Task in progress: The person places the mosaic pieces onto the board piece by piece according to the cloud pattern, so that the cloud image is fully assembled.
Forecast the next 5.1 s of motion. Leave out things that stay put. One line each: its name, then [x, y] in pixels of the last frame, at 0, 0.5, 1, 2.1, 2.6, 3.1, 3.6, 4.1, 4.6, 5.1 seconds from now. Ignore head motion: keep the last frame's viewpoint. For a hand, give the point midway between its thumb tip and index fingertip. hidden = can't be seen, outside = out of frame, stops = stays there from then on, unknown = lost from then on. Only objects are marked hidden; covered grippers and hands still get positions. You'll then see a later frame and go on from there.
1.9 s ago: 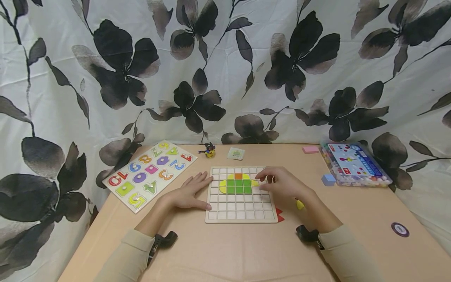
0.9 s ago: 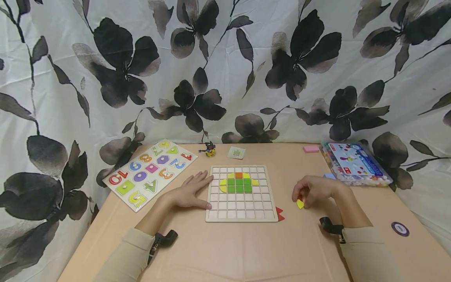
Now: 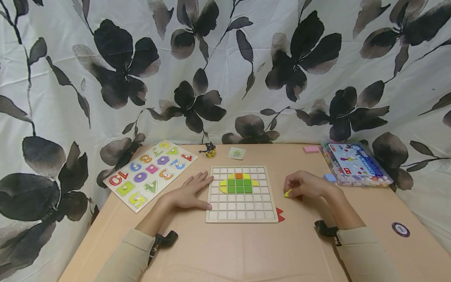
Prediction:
yellow quarter-circle mosaic piece: [288, 193] [278, 182] [263, 183] [255, 189] stops
right hand: [287, 196] [277, 184] [263, 182] [252, 191] [253, 189] [271, 179] [287, 186] [298, 198] [297, 200] [294, 197]

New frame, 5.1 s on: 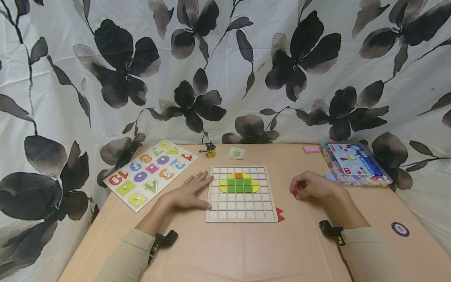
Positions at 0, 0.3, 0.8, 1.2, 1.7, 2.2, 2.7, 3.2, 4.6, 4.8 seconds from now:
red triangle mosaic piece: [295, 193] [290, 190] [283, 187] [266, 182] [247, 184] [235, 187] [231, 198] stops
right hand: [294, 197] [287, 193] [281, 191] [264, 185] [245, 185] [232, 189] [230, 199] [229, 200] [260, 183] [269, 188]

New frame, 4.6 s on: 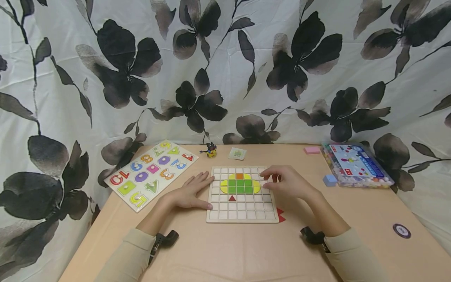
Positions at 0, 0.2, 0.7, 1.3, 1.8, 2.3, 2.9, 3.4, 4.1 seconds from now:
red triangle mosaic piece: [280, 211] [280, 211] [279, 211] [279, 209] [279, 207] [278, 199] [264, 189] [248, 191] [240, 198]
right hand: [261, 184] [270, 189] [279, 211] [279, 210] [279, 209] [277, 199] [262, 191] [247, 192] [239, 198]

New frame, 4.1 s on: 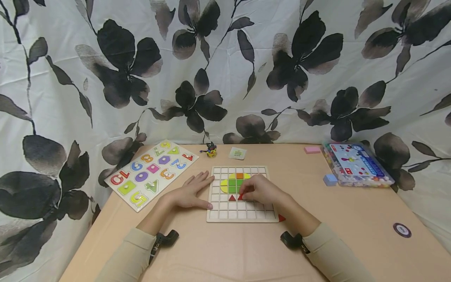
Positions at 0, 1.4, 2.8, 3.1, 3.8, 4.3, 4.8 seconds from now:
red triangle mosaic piece: [281, 219] [281, 219] [281, 219] [281, 218] [281, 211] [277, 202] [262, 188]
right hand: [239, 198] [239, 198] [284, 220] [282, 220] [281, 213] [277, 202] [260, 190]

